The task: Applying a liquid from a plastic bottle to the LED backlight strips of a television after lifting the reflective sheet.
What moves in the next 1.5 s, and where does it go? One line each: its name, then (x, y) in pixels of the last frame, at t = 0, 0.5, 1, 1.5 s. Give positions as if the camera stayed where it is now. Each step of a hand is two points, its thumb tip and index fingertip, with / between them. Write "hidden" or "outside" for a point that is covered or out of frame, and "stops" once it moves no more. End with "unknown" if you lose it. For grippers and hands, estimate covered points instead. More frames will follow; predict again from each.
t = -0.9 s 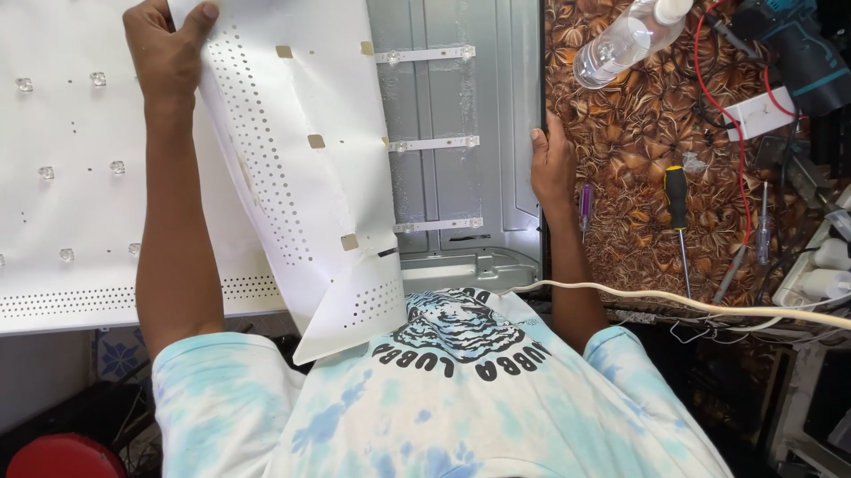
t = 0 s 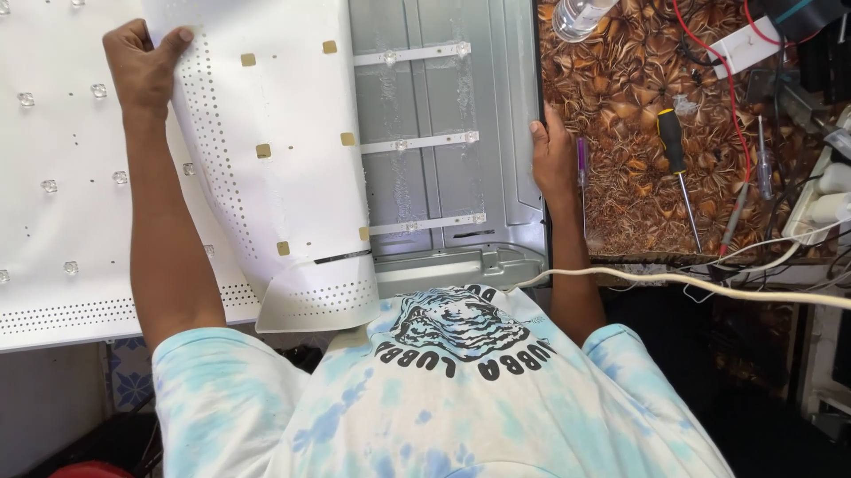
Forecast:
white reflective sheet: (259, 159) (238, 162) (263, 178) (288, 168)
left hand: (197, 23)/(138, 57) (153, 29)/(93, 62) (68, 142)/(123, 165) (323, 160)/(300, 149)

